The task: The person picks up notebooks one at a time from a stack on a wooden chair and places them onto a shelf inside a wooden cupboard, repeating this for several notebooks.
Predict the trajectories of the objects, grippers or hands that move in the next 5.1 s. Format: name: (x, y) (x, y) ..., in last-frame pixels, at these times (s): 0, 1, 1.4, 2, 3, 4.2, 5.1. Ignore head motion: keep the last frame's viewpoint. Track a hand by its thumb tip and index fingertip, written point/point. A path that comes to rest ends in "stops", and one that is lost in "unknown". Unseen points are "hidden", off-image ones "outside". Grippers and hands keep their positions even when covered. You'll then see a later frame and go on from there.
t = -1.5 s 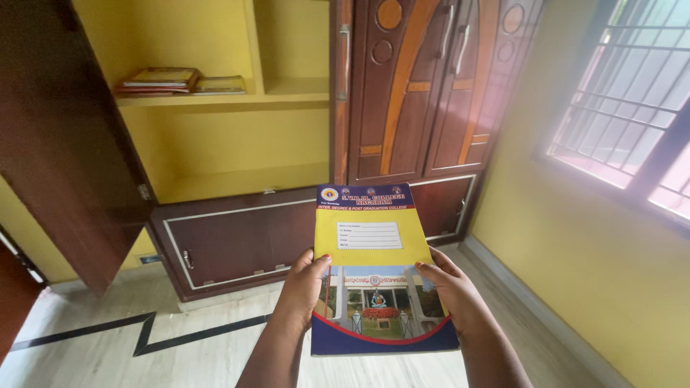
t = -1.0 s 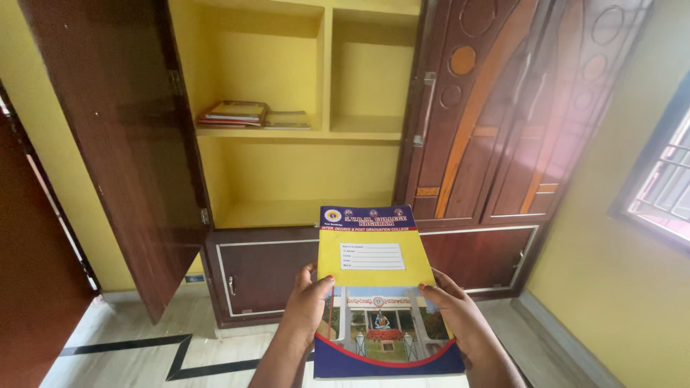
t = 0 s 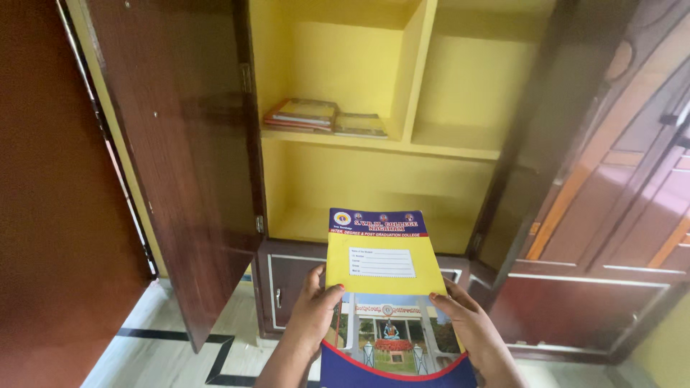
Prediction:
yellow and purple college notebook: (386, 291) (371, 225) (369, 186) (364, 153) (354, 136) (353, 135) (349, 134)
left hand: (341, 287)/(329, 267) (338, 209)/(330, 199) (332, 171)/(326, 161) (347, 146)/(339, 139) (352, 146)/(346, 140) (348, 146)/(346, 136) (353, 153)/(347, 138)
right hand: (436, 295)/(433, 279) (400, 211)/(396, 208) (382, 171)/(380, 168) (376, 143)/(377, 144) (361, 142)/(362, 141) (358, 143)/(359, 141) (357, 151)/(367, 138)

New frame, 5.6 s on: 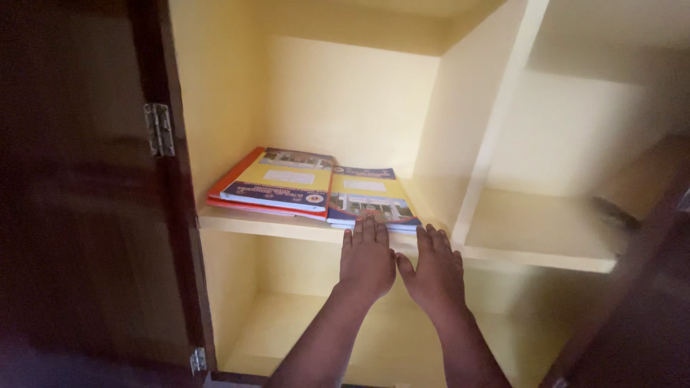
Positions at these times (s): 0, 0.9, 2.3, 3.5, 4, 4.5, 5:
left hand: (391, 254)/(378, 223) (434, 322)/(411, 269) outside unknown
right hand: (401, 257)/(424, 228) (444, 326)/(481, 295) outside unknown

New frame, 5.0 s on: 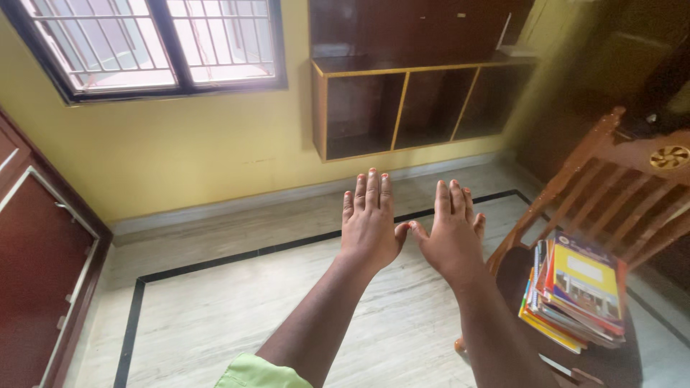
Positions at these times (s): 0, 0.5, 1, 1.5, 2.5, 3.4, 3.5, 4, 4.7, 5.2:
yellow and purple college notebook: (585, 277) (585, 277) (585, 277) (585, 277) (585, 277) (533, 270) (530, 271) (523, 281) (533, 267) (523, 244)
left hand: (406, 226)/(381, 174) (442, 231)/(426, 182) (462, 226)/(454, 180) (491, 221)/(488, 180) (532, 240)/(524, 213) (505, 267)/(491, 257) (503, 268)/(491, 259) (494, 270)/(486, 270) (500, 255)/(496, 255) (484, 232)/(484, 236)
right hand: (413, 224)/(445, 182) (467, 236)/(502, 199) (481, 236)/(520, 205) (515, 234)/(556, 209) (548, 243)/(579, 229) (549, 293)/(566, 293) (549, 295)/(565, 294) (550, 298)/(560, 306) (558, 288)/(556, 294) (548, 267)/(545, 269)

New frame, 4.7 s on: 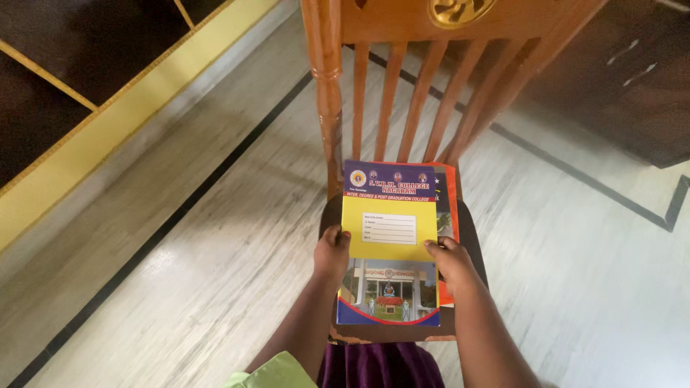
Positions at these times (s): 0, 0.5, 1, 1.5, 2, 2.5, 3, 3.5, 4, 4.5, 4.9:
yellow and purple college notebook: (389, 246) (358, 265) (290, 288) (176, 252) (45, 289) outside outside outside hidden hidden hidden
left hand: (347, 233)/(344, 228) (300, 252)/(307, 246) (197, 279)/(216, 266) (51, 276)/(75, 243) outside outside outside outside unknown
right hand: (426, 243)/(427, 243) (404, 257)/(403, 253) (353, 268)/(351, 262) (255, 205)/(253, 203) (131, 200)/(134, 202) outside/(4, 245) outside outside unknown

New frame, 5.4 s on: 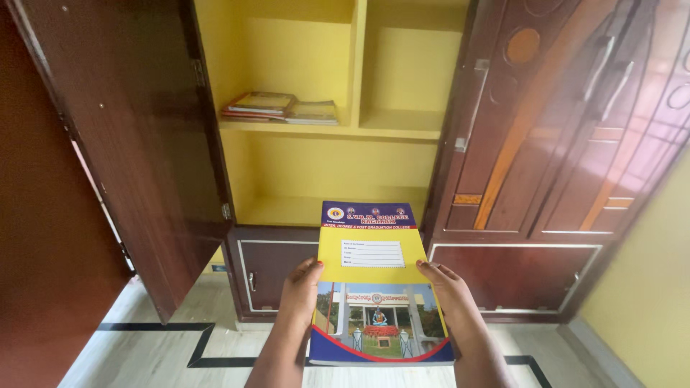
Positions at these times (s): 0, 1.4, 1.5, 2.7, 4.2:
yellow and purple college notebook: (375, 277) (315, 203) (314, 200) (315, 136) (317, 117)
left hand: (320, 264)/(325, 261) (266, 180)/(270, 181) (265, 177)/(268, 178) (294, 123)/(283, 110) (307, 124)/(306, 122)
right hand: (422, 262)/(416, 264) (335, 177)/(335, 179) (332, 175)/(334, 177) (329, 129)/(326, 128) (315, 123)/(311, 123)

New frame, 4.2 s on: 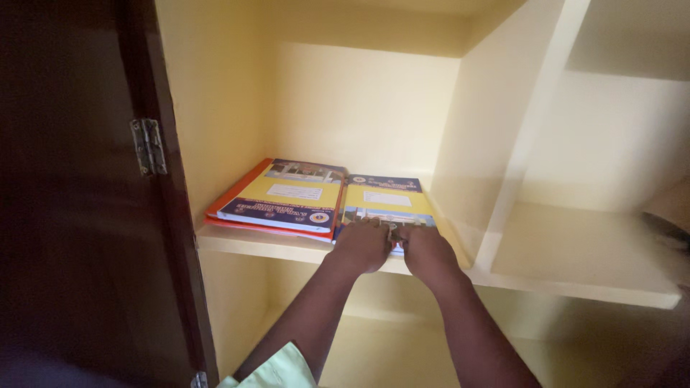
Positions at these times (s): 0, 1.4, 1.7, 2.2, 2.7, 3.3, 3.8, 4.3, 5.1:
left hand: (390, 242)/(382, 232) (398, 243)/(390, 222) (402, 245)/(393, 221) (445, 305)/(436, 255) outside/(586, 364) outside unknown
right hand: (408, 243)/(396, 239) (408, 248)/(401, 231) (417, 263)/(413, 237) (455, 315)/(457, 269) outside outside unknown

